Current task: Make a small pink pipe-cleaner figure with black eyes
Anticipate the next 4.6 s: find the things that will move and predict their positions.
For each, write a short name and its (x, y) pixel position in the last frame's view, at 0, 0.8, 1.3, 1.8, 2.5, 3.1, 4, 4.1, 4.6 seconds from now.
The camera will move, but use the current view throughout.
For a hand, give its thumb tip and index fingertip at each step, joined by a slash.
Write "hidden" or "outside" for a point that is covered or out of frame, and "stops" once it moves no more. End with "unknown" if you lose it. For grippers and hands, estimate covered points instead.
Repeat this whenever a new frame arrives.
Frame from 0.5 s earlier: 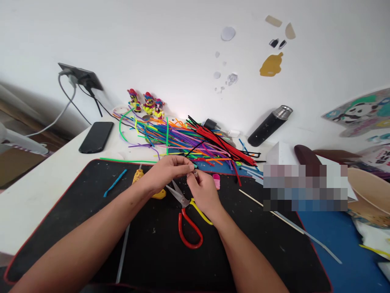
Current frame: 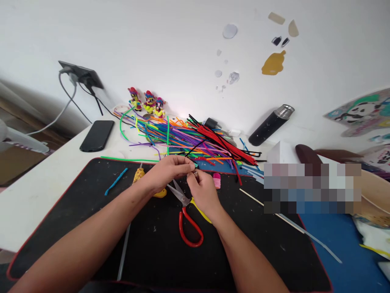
pink lighter: (196, 174) (196, 173) (201, 169) (206, 167) (207, 167) (206, 167) (209, 164) (210, 163) (206, 166)
left hand: (199, 169)/(194, 171) (198, 170)/(192, 172) (193, 165)/(187, 170) (192, 167)/(187, 171) (193, 163)/(188, 169) (196, 171)/(191, 167) (194, 168)/(189, 166) stops
right hand: (188, 171)/(192, 184) (188, 170)/(193, 184) (192, 164)/(194, 175) (193, 165)/(193, 167) (195, 163)/(196, 168) (194, 164)/(195, 169) (196, 162)/(198, 166) (197, 161)/(199, 165) (193, 163)/(195, 168)

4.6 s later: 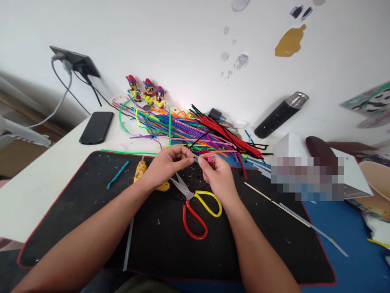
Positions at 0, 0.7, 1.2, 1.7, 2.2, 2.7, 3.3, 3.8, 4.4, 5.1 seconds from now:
pink lighter: (211, 160) (210, 161) (211, 160) (211, 161) (209, 162) (209, 161) (207, 163) (220, 155) stops
right hand: (197, 157)/(198, 161) (196, 158)/(198, 163) (199, 159)/(200, 164) (198, 159)/(200, 164) (197, 160)/(199, 165) (197, 161)/(199, 165) (196, 163)/(197, 166) (208, 154)/(209, 159) stops

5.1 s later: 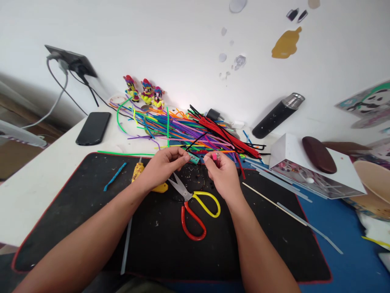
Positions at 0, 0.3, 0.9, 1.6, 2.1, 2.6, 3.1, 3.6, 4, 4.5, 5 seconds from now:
pink lighter: (215, 156) (216, 156) (216, 157) (237, 192) (239, 195) (239, 193) (244, 194) (244, 194) (243, 194) (242, 194) (224, 176)
pink pipe-cleaner figure: hidden hidden hidden (218, 175) (218, 175) (218, 175) (218, 175) (219, 175) (221, 174) (203, 170) (196, 168)
left hand: (193, 157)/(187, 162) (193, 157)/(188, 162) (190, 156)/(187, 162) (189, 157)/(181, 162) (179, 148)/(175, 153) (185, 155)/(181, 154) (214, 179)/(218, 165) (217, 182)/(219, 170) (221, 180)/(221, 171) (203, 179)/(205, 164) (196, 178)/(199, 162)
right hand: (203, 156)/(206, 160) (204, 156)/(206, 160) (205, 155)/(206, 161) (225, 188)/(226, 193) (227, 192)/(227, 198) (227, 190)/(228, 196) (232, 190)/(231, 196) (232, 191)/(231, 196) (231, 191)/(230, 197) (229, 190)/(229, 196) (211, 174)/(212, 179)

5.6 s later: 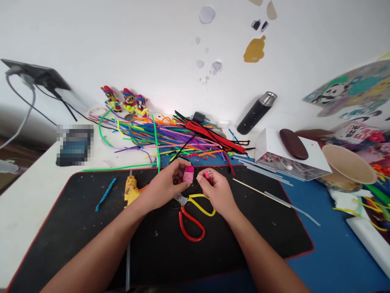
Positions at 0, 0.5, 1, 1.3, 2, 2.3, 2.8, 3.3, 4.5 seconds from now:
pink lighter: (208, 175) (205, 177) (223, 177) (222, 175) (213, 175) (214, 175) (216, 176) (220, 182) hidden
pink pipe-cleaner figure: (188, 175) (187, 177) (185, 174) (186, 175) (188, 176) (187, 177) (188, 177) (187, 176) (180, 168)
left hand: (189, 183)/(191, 167) (189, 184)/(191, 170) (187, 183)/(188, 167) (188, 184)/(189, 168) (187, 184)/(189, 169) (187, 184)/(189, 170) (188, 184)/(190, 170) (187, 183)/(188, 168) (182, 176)/(182, 161)
right hand: (196, 175)/(199, 181) (193, 179)/(195, 183) (213, 177)/(214, 181) (215, 176)/(215, 181) (209, 177)/(211, 181) (209, 176)/(212, 182) (211, 178)/(214, 182) (216, 184)/(216, 181) (191, 182)/(192, 182)

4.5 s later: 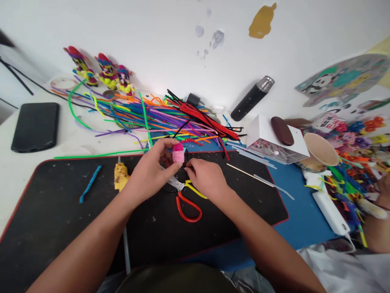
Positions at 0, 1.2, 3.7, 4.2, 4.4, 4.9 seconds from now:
pink pipe-cleaner figure: (178, 154) (180, 156) hidden hidden hidden (157, 144)
right hand: (187, 168)/(188, 168) (208, 165)/(207, 165) (206, 165)/(205, 167) (204, 166)/(203, 168) (205, 167)/(203, 168) (208, 167)/(206, 171)

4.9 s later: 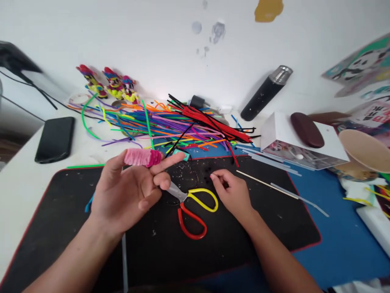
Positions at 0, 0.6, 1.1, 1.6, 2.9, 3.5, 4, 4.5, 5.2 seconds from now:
pink pipe-cleaner figure: (143, 158) (145, 147) (146, 148) (150, 150) (157, 154) (163, 157) (156, 157) (147, 156) (161, 158)
left hand: (136, 147)/(167, 159) (136, 142)/(135, 167) (141, 143)/(134, 169) (145, 147)/(143, 169) (152, 148)/(157, 165) (159, 152)/(159, 171) (153, 151)/(148, 169) (143, 149)/(141, 163) (160, 151)/(161, 163)
right hand: (213, 176)/(211, 179) (218, 170)/(217, 174) (214, 171)/(209, 167) (214, 171)/(208, 169) (218, 173)/(214, 170) (216, 172)/(214, 172) (220, 174)/(217, 175) (216, 179)/(215, 184) (216, 173)/(212, 169)

